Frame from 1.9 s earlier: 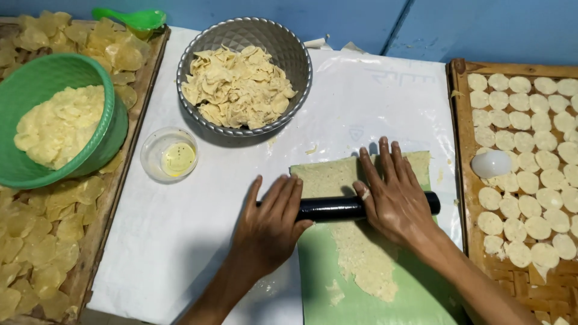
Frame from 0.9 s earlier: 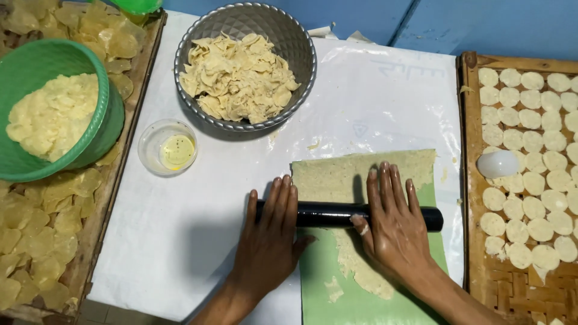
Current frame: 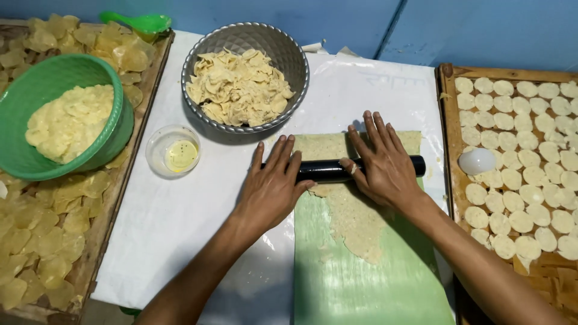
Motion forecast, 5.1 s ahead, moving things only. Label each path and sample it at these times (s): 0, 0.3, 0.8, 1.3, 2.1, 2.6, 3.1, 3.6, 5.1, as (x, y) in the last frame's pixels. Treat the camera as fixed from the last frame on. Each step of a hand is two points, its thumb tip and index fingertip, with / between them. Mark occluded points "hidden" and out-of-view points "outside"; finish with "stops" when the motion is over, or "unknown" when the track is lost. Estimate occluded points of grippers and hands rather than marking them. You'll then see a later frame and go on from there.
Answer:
black rolling pin: (341, 170) (347, 167) (335, 197) (348, 221) (350, 173) (347, 215) (331, 162) (338, 148) (337, 143)
left hand: (315, 184)/(299, 154) (325, 142)/(314, 115) (316, 214)/(308, 174) (296, 231)/(297, 202) (318, 162)/(306, 127) (302, 233)/(307, 210) (295, 177)/(289, 147) (295, 166)/(282, 145) (296, 163)/(282, 143)
right hand: (340, 160)/(348, 128) (355, 117)/(373, 95) (351, 211)/(369, 169) (367, 256)/(366, 218) (357, 157)/(370, 124) (341, 300)/(360, 228) (359, 318)/(355, 255) (244, 82)/(235, 62) (260, 103)/(254, 81)

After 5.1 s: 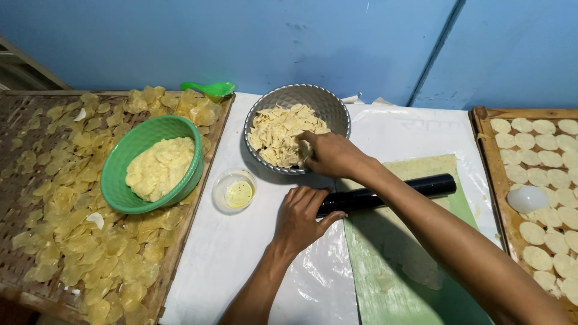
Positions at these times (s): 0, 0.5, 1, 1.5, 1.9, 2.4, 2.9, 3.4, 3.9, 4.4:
black rolling pin: (381, 194) (384, 195) (388, 195) (378, 196) (371, 195) (353, 178) (353, 175) (359, 175) (376, 184) (381, 192)
small piece of dough: hidden (310, 134) (312, 132) (314, 130) (361, 195) (347, 214) (348, 214) hidden hidden hidden
left hand: (343, 214)/(329, 195) (344, 214)/(332, 192) (343, 213)/(332, 194) (343, 214)/(332, 191) (336, 214)/(323, 187) (327, 200)/(308, 189) (329, 202)/(311, 182) (331, 209)/(315, 187) (334, 215)/(328, 190) (335, 217)/(341, 192)
right hand: (308, 160)/(301, 141) (311, 136)/(307, 125) (298, 132)/(294, 131) (311, 128)/(305, 126) (364, 199)/(362, 184) (355, 219)/(352, 217) (352, 221)/(353, 216) (348, 230)/(345, 214) (356, 233)/(349, 227) (370, 216)/(369, 202)

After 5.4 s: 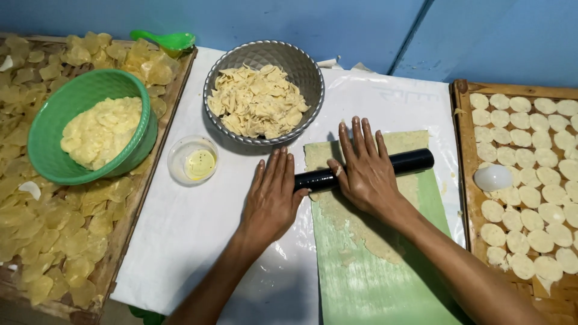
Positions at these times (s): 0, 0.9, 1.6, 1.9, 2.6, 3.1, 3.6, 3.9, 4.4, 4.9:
black rolling pin: (352, 173) (356, 172) (356, 176) (359, 183) (354, 172) (356, 176) (359, 180) (355, 180) (361, 198) (361, 190)
left hand: (308, 189)/(292, 157) (308, 187)/(298, 158) (305, 189)/(298, 160) (298, 206)/(302, 175) (301, 184)/(296, 159) (303, 189)/(299, 163) (286, 209)/(306, 177) (311, 204)/(305, 176) (320, 218)/(303, 184) (319, 196)/(300, 164)
right hand: (328, 160)/(340, 125) (334, 161)/(345, 130) (321, 219)/(316, 213) (328, 234)/(322, 223) (324, 211)/(324, 213) (325, 206)/(322, 204) (334, 225)/(325, 202) (322, 156)/(334, 132) (330, 201)/(340, 160) (326, 177)/(336, 145)

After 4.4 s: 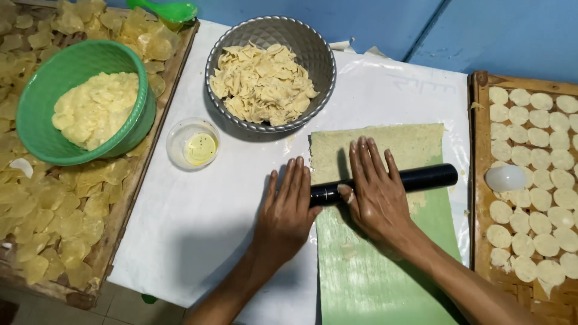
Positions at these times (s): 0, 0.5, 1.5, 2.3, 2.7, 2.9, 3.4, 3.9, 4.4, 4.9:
black rolling pin: (369, 187) (369, 178) (367, 177) (366, 166) (367, 170) (364, 185) (367, 160) (373, 156) stops
left hand: (325, 206)/(309, 170) (325, 182)/(306, 148) (328, 194)/(304, 151) (328, 187)/(317, 151) (343, 218)/(320, 164) (344, 255)/(319, 196) (322, 168)/(313, 153) (326, 165)/(313, 161) (327, 165)/(315, 155) (326, 166)/(315, 154)
right hand: (335, 188)/(349, 146) (333, 163)/(345, 129) (329, 167)/(342, 127) (350, 149)/(361, 114) (356, 165)/(366, 123) (358, 208)/(368, 164) (306, 109)/(305, 88) (276, 82)/(274, 69) (289, 99)/(281, 91) (301, 104)/(294, 84)

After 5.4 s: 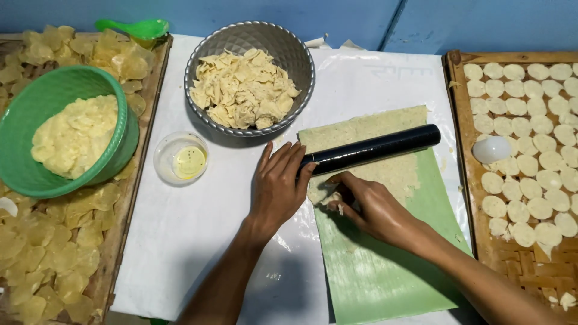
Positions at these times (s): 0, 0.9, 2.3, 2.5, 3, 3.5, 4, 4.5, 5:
black rolling pin: (359, 153) (359, 161) (355, 194) (356, 190) (360, 211) (361, 202) (370, 233) (366, 201) (378, 240)
left hand: (316, 164)/(306, 147) (305, 190)/(308, 155) (321, 237)/(303, 191) (305, 188)/(289, 157) (325, 223)/(300, 187) (328, 205)/(299, 168) (349, 280)/(315, 232) (343, 209)/(310, 163) (319, 263)/(322, 235)
right hand: (336, 206)/(329, 189) (327, 216)/(320, 204) (350, 197)/(358, 153) (346, 161)/(359, 135) (364, 197)/(373, 150) (362, 184)/(370, 142) (380, 249)/(386, 198) (353, 183)/(362, 143) (395, 260)/(386, 208)

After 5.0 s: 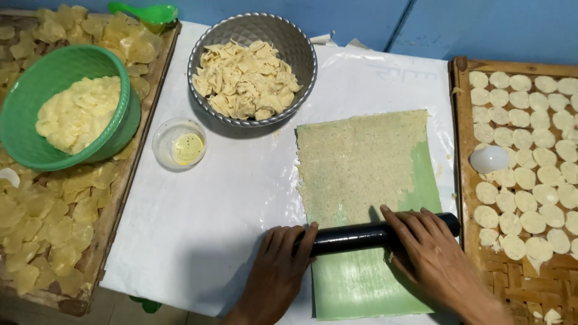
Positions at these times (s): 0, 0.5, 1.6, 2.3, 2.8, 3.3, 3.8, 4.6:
black rolling pin: (371, 235) (360, 189) (364, 175) (372, 173) (373, 172) (376, 174) (374, 179) (366, 180)
small piece of dough: hidden hidden hidden hidden hidden hidden (236, 45) (358, 201)
left hand: (310, 252)/(316, 225) (318, 197)/(302, 160) (301, 158)/(295, 158) (295, 168)/(295, 169) (295, 169)/(293, 171) (295, 173)/(297, 169) (304, 160)/(304, 156) (330, 174)/(301, 172)
right hand: (386, 257)/(383, 204) (371, 197)/(374, 160) (270, 86)/(271, 73) (226, 77)/(224, 67) (233, 74)/(226, 65) (231, 70)/(225, 64) (244, 47)/(243, 33) (362, 202)/(362, 192)

